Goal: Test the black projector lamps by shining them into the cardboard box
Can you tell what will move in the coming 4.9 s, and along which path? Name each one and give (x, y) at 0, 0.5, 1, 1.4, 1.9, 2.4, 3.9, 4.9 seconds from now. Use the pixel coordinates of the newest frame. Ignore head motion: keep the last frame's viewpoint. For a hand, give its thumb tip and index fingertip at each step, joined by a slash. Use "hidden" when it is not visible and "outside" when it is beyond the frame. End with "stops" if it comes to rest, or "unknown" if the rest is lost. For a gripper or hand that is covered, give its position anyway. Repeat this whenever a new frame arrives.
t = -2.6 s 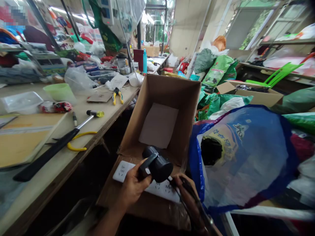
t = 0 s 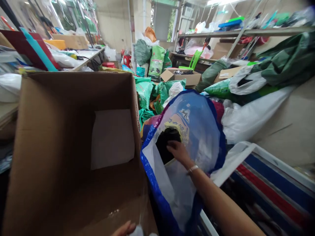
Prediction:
black projector lamp: hidden hidden (174, 157) hidden hidden hidden outside outside
right hand: (168, 146)/(168, 144) (171, 137)/(172, 137) (216, 131)/(203, 130) unknown

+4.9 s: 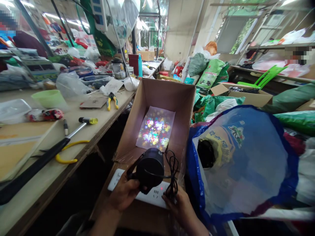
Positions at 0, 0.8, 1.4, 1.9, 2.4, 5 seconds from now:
black projector lamp: (150, 168) (147, 178) (170, 181) (170, 191) (168, 199) hidden
left hand: (141, 180)/(141, 165) (142, 191)/(142, 169) (160, 210)/(169, 180) (156, 194)/(150, 167) (155, 177)/(158, 173) unknown
right hand: (165, 194)/(166, 196) (168, 192)/(171, 196) (174, 199)/(178, 176) (180, 195)/(172, 180) (181, 190)/(169, 195) unknown

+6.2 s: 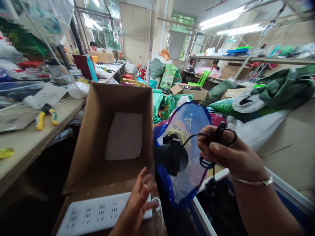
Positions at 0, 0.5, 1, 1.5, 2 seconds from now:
black projector lamp: (172, 157) outside (178, 228) (130, 198) (108, 200)
left hand: (145, 185)/(145, 165) outside/(172, 206) outside/(158, 219) (95, 229)/(100, 211) (80, 229)/(78, 210)
right hand: (207, 149)/(200, 140) (148, 232)/(152, 220) (186, 162)/(183, 165) (163, 179)/(163, 176) (141, 201)/(145, 201)

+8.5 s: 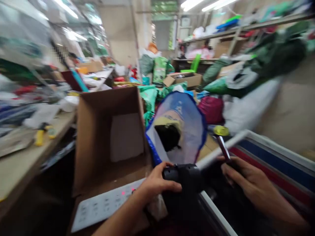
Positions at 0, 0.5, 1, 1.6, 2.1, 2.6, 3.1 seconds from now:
black projector lamp: (183, 178) (189, 174) (186, 174) (186, 173) (179, 159) (177, 158) (183, 167)
yellow-tipped mallet with black handle: hidden (247, 206) (228, 199) (238, 197) (237, 197) (226, 181) (209, 170)
left hand: (180, 189)/(175, 169) (187, 172)/(185, 167) (182, 166)/(182, 166) (182, 168)/(182, 166) (173, 152)/(180, 166) (177, 163)/(170, 157) (187, 182)/(171, 161)

